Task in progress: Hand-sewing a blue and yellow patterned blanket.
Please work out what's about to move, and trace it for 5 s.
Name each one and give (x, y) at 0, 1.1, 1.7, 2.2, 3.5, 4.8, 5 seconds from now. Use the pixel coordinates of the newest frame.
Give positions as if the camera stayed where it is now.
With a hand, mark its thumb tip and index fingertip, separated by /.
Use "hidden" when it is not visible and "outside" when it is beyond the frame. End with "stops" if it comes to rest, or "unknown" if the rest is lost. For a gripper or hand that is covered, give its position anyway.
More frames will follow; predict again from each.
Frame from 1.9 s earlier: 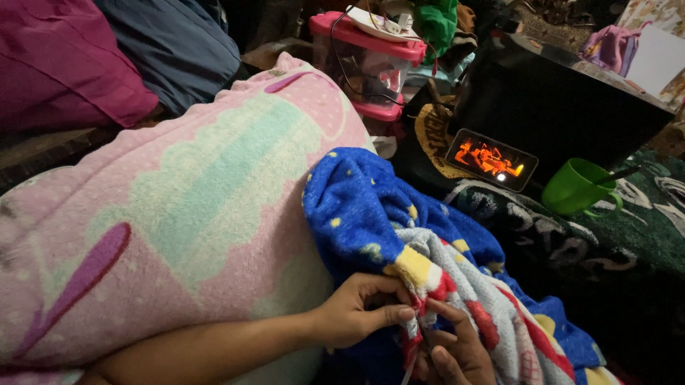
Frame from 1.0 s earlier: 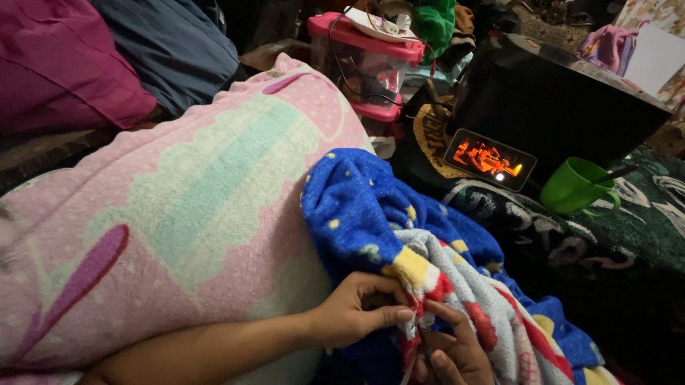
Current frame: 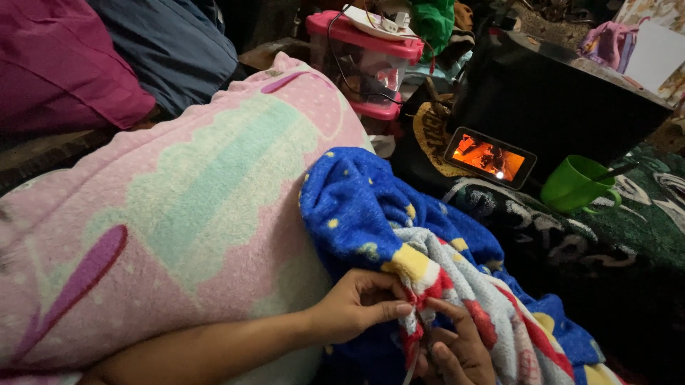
small thread snips: (427, 339) (426, 336) (429, 333) (430, 341) (430, 353) (428, 338) (428, 336)
right hand: (434, 342)/(426, 300) (430, 339)/(426, 307) (434, 337)/(430, 307) (435, 340)/(429, 304) (434, 368)/(424, 309) (433, 343)/(428, 305) (431, 340)/(429, 306)

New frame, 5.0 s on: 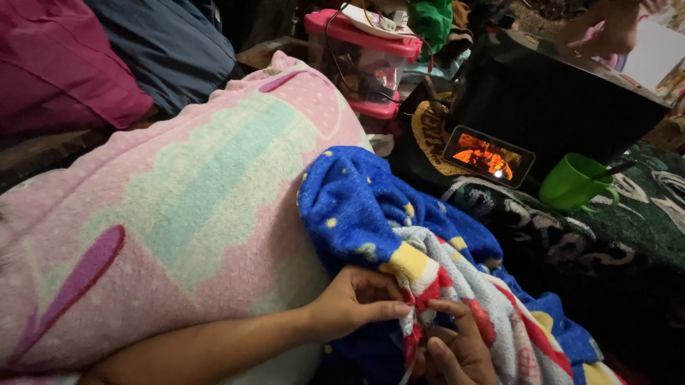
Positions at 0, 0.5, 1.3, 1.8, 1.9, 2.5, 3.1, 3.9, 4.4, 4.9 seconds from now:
small thread snips: (427, 336) (428, 336) (442, 355) (427, 346) (426, 345) (424, 341) (424, 341) (430, 342) stops
left hand: (407, 313)/(403, 314) (410, 318)/(408, 319) (407, 324)/(404, 326) (405, 324)/(403, 324) (405, 323)/(404, 326) (407, 329)/(406, 328) (406, 331)/(403, 330) (402, 333)/(392, 332) (402, 338)/(395, 336) (404, 343)/(398, 341)
right hand: (430, 340)/(428, 305) (430, 341)/(429, 311) (453, 354)/(440, 308) (433, 350)/(431, 304) (431, 347)/(431, 303) (427, 345)/(430, 309) (426, 344)/(431, 311) (436, 351)/(433, 310) (431, 351)/(430, 325) (436, 349)/(435, 317)

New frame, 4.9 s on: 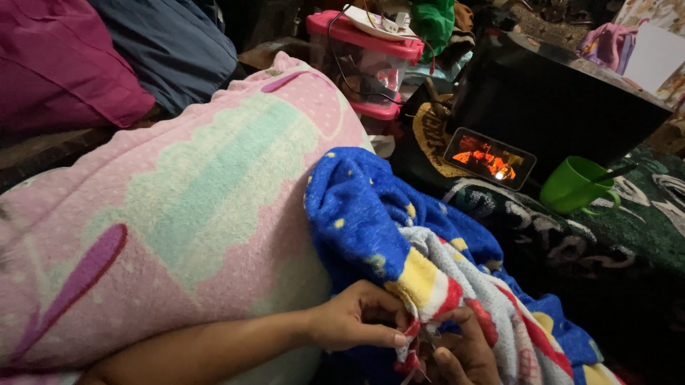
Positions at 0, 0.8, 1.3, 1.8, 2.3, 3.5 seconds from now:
left hand: (406, 344)/(400, 342) (405, 347)/(398, 347) (405, 346)/(400, 346) (406, 351)/(401, 351) (402, 350)/(397, 350) (405, 359)/(397, 357)

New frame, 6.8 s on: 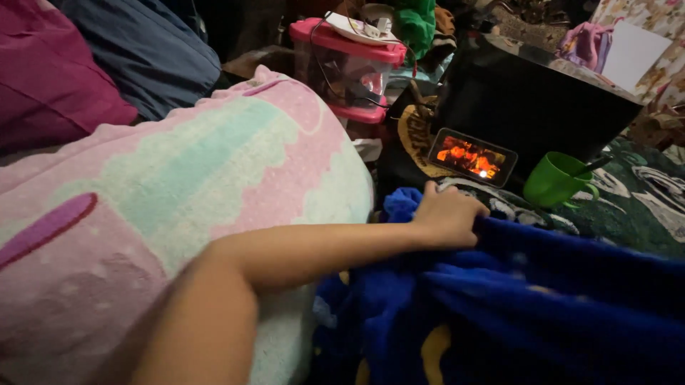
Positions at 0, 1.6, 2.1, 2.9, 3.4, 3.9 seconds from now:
blue and yellow patterned blanket: (476, 299) (440, 269) (442, 273) (440, 275) (441, 281) (438, 270)
small thread snips: hidden hidden (382, 369) (412, 362) (459, 357) (472, 349)
left hand: (472, 234)/(487, 223) (361, 102)/(386, 94) (383, 225)/(413, 225) (347, 145)/(340, 146) (390, 229)/(384, 168) (408, 326)/(429, 317)

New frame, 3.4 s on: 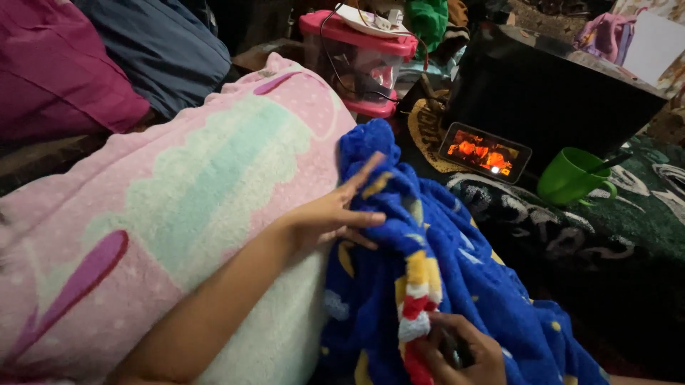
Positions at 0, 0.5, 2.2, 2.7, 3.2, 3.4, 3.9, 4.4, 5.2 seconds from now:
blue and yellow patterned blanket: (437, 273) (430, 260) (434, 265) (438, 266) (435, 266) (433, 261) stops
small thread snips: (452, 349) (464, 341) hidden hidden hidden (471, 366) (455, 356) (437, 344) (428, 353)
left hand: (382, 218)/(379, 157) (395, 315)/(419, 307) (401, 285)/(388, 290) (399, 308)/(380, 307) (384, 314)/(373, 312) (399, 325)/(387, 320) (413, 318)/(402, 314) (407, 315)/(398, 311) (406, 327)/(401, 321)
right hand: (419, 341)/(423, 320) (438, 338)/(434, 314) unknown

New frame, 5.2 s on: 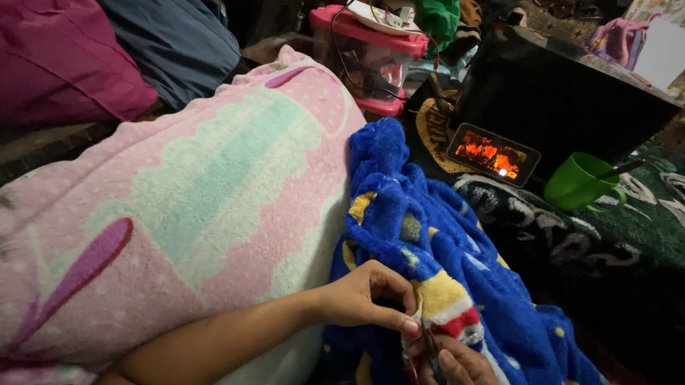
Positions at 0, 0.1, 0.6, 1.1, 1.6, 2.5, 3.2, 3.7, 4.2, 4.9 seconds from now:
left hand: (416, 330)/(411, 324) (417, 330)/(411, 325) (418, 332)/(414, 326) (417, 334)/(413, 329) (417, 333)/(410, 329) (415, 336)/(409, 331) (416, 331)/(408, 327) (416, 336)/(408, 329) (415, 342)/(408, 337) (412, 342)/(405, 336)
right hand: (439, 350)/(411, 351) (439, 349)/(411, 351) (435, 349)/(411, 343) (438, 346)/(416, 341) (441, 352)/(411, 334) (439, 343)/(414, 341) (443, 350)/(410, 343) (440, 352)/(405, 345) (434, 352)/(412, 342) (440, 358)/(405, 343)

